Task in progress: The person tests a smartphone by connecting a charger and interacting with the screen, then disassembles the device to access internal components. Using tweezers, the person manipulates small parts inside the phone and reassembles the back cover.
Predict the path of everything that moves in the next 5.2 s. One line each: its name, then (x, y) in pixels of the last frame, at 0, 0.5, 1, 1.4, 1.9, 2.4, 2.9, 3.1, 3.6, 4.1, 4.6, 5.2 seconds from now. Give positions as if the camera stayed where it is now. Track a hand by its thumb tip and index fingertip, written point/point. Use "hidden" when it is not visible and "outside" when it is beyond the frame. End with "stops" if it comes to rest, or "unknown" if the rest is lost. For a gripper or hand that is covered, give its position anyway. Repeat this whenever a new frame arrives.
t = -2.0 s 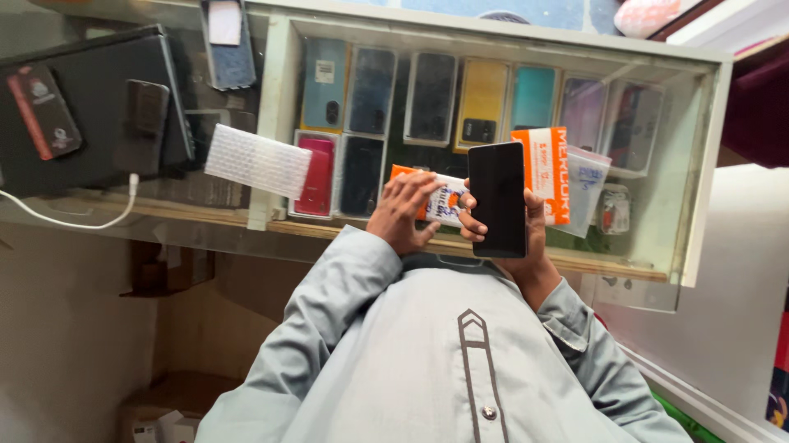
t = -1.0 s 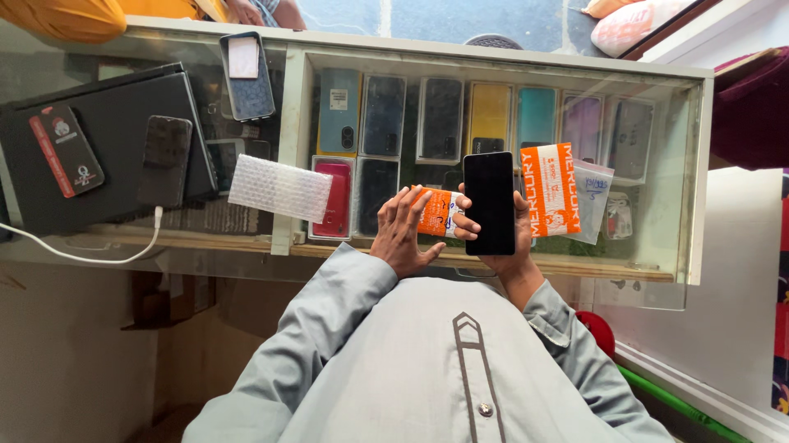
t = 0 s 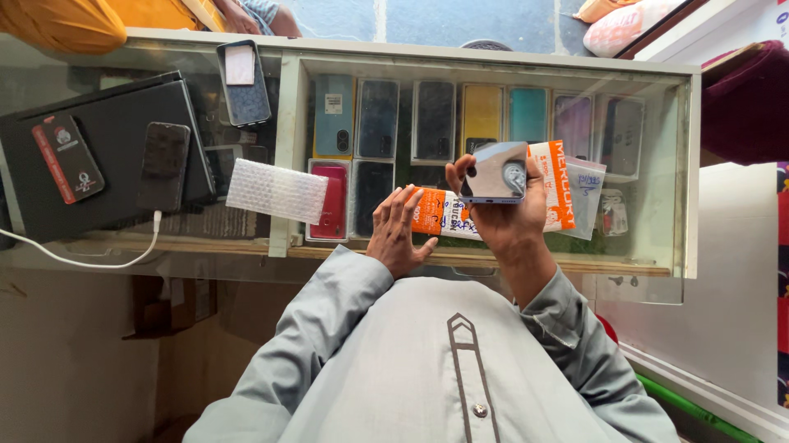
black smartphone with exposed battery: (496, 174) (473, 205) (451, 209) (458, 212) (453, 230) (439, 222) (460, 226) (459, 224) (453, 236) (454, 230) (456, 191) (455, 207)
left hand: (444, 238)/(427, 173) (421, 207)/(408, 173) (435, 186)/(440, 173) (425, 188)/(432, 187) (435, 195)/(439, 200) (410, 189)/(419, 194) (428, 225)/(436, 215) (421, 202)/(430, 200) (414, 200)/(428, 201) (420, 195)/(432, 199) (411, 176)/(430, 171) (420, 192)/(428, 181)
right hand: (530, 149)/(489, 146) (497, 181)/(439, 179) (449, 228)/(466, 176) (498, 189)/(498, 196) (455, 195)/(466, 204) (488, 208)/(479, 205) (521, 233)/(527, 218) (518, 218)/(519, 206) (490, 215)/(478, 217) (463, 204)/(465, 220) (489, 219)/(517, 200) (470, 223)/(477, 213)

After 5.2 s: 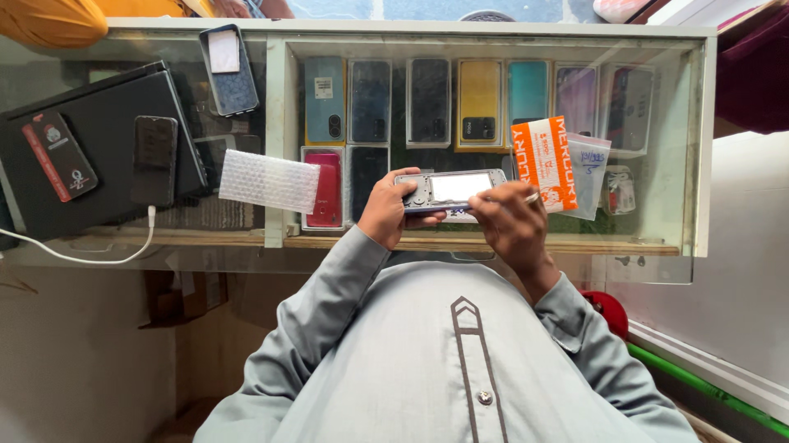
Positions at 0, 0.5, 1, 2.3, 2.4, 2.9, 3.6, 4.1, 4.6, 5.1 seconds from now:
left hand: (413, 177)/(422, 166) (416, 173)/(426, 164) (433, 186)/(424, 156) (441, 210)/(424, 152) (463, 231)/(454, 179) outside outside outside outside outside
right hand: (464, 208)/(470, 197) (479, 186)/(489, 141) (459, 224)/(470, 164) (535, 265)/(537, 261) (522, 296)/(524, 293) outside outside outside outside outside

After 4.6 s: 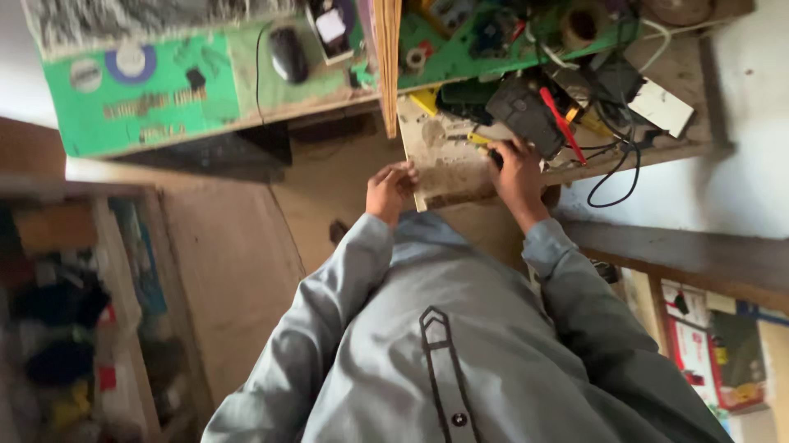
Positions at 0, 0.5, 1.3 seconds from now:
left hand: (410, 146)/(423, 143) (437, 132)/(435, 126) (394, 153)/(399, 149)
right hand: (475, 145)/(481, 128) (495, 136)/(501, 122) (465, 120)/(474, 114)

